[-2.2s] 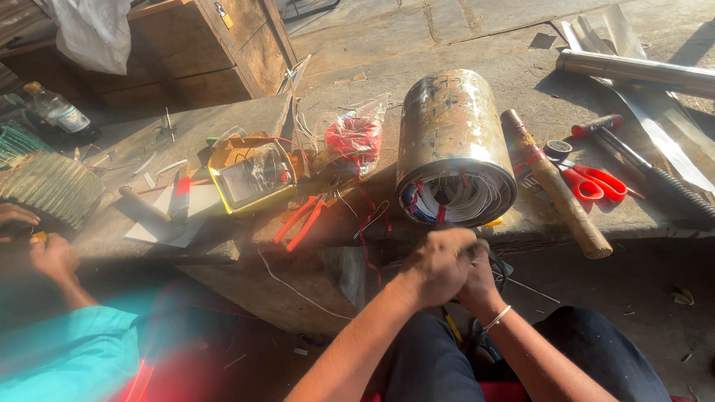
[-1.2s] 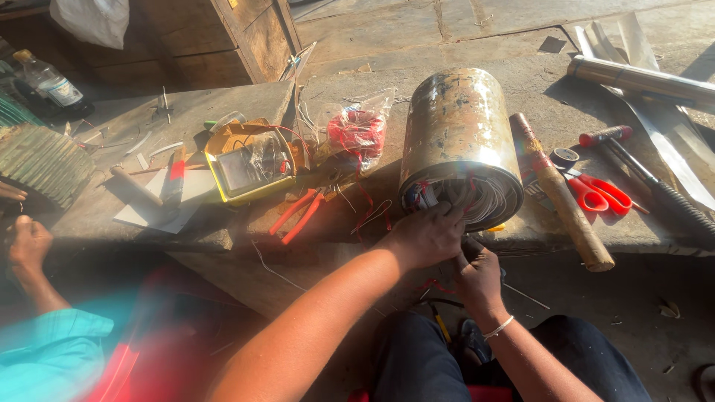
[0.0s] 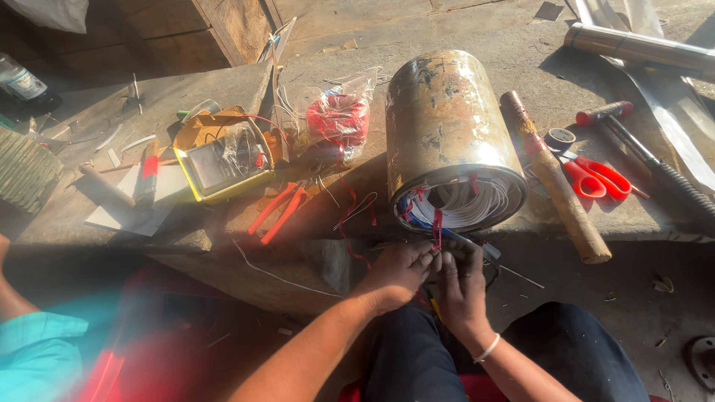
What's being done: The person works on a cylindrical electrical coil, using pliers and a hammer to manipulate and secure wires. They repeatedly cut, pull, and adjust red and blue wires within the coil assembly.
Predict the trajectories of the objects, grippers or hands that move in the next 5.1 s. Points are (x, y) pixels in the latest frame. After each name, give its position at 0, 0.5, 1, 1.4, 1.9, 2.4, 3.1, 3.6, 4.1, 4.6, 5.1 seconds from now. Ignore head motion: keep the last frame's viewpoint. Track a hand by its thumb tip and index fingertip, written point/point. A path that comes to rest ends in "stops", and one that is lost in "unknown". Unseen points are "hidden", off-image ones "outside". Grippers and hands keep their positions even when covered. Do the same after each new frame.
red-handled scissors: (583, 170) (583, 170) (583, 170) (583, 170) (583, 170) (583, 170) (583, 170) (583, 170) (583, 170) (584, 168) outside
short red tying ribbon: (438, 237) (435, 239) (440, 238) (445, 237) (453, 234) (434, 243) (461, 283) (446, 286) (489, 296) (448, 307) (438, 292)
left hand: (435, 252)/(438, 254) (438, 244)/(446, 247) (452, 217)/(458, 229) (431, 260)/(456, 244) (452, 252)/(461, 239) (404, 246)/(385, 248) (465, 274)/(459, 282) (451, 256)/(448, 267) (454, 235)/(441, 242) (435, 241)/(444, 244) (438, 245)/(446, 249)
right hand: (439, 261)/(439, 249) (418, 261)/(421, 248) (427, 250)/(426, 242) (440, 262)/(432, 267) (463, 258)/(462, 255) (476, 241)/(480, 235) (454, 213)/(460, 221) (458, 221)/(460, 223) (586, 265)/(558, 269) (574, 179)/(597, 191) outside

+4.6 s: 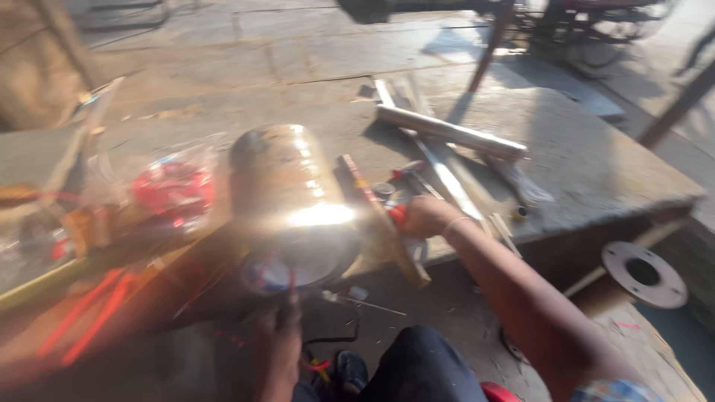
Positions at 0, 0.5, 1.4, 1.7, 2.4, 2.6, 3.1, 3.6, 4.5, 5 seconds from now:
red-handled scissors: (397, 212) (480, 203) (368, 279) (353, 284) (430, 303) (468, 228) (437, 224) stops
short red tying ribbon: (313, 362) (301, 349) (318, 364) (309, 357) (293, 343) (312, 345) (317, 361) (339, 365) (341, 379) (348, 362)
left hand: (291, 297)/(302, 298) (294, 300)/(304, 302) (303, 298)/(313, 298) (301, 296)/(311, 290) (300, 348)/(305, 349) (315, 350)/(316, 350) (322, 363)/(324, 363) (328, 356)/(314, 335) (350, 252)/(325, 240) (339, 256)/(325, 252)
right hand: (392, 221)/(410, 228) (499, 216)/(493, 213) (390, 276)/(390, 273) (382, 273)/(370, 269) (446, 307)/(435, 308) (464, 244)/(460, 242) (431, 242)/(430, 237) (362, 367)/(355, 367) (354, 378)/(349, 381) (363, 367)/(357, 372)

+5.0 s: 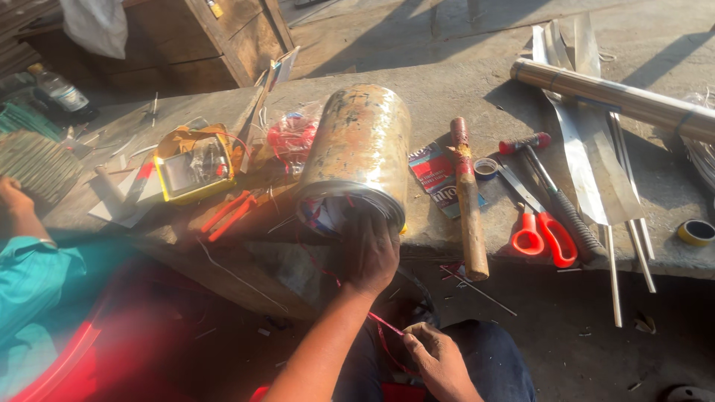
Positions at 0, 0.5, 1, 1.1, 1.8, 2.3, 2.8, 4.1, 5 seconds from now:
short red tying ribbon: (385, 325) (400, 318) (412, 316) (405, 318) (367, 287) hidden hidden hidden hidden
black lead cable: (422, 293) (422, 293) (422, 293) (422, 293) (422, 293) (422, 293) (422, 293) (422, 293) (403, 276)
left hand: (394, 222)/(382, 215) (387, 233)/(378, 237) (412, 236)/(371, 208) (413, 233)/(375, 202) (353, 304)/(364, 302) (353, 217)/(350, 208) (362, 201)/(367, 205) (365, 193)/(362, 204) (332, 324)/(340, 314)
right hand: (408, 338)/(405, 341) (424, 348)/(420, 351) (432, 332)/(427, 333) (424, 330)/(420, 331) (395, 334)/(397, 315) (379, 364)/(384, 356) (377, 377)/(380, 368) (374, 391)/(376, 384) (323, 305)/(321, 295)

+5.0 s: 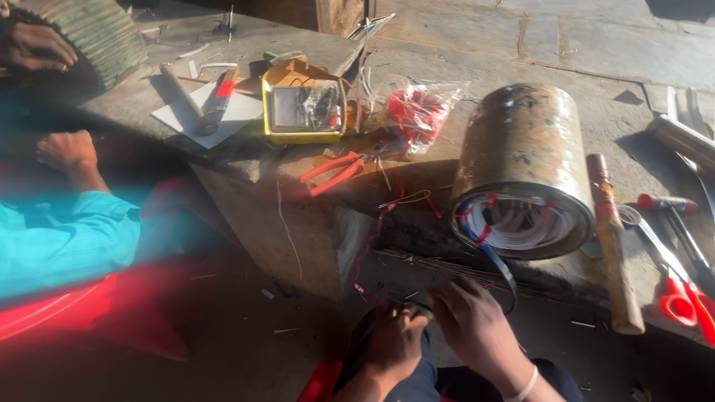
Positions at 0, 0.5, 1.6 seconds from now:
black lead cable: (508, 299) (460, 321) (488, 317)
left hand: (419, 324)/(428, 316) (431, 331)/(436, 319) (431, 325)/(431, 324)
right hand: (437, 307)/(435, 296) (377, 213)/(382, 208) (527, 315)/(510, 293)

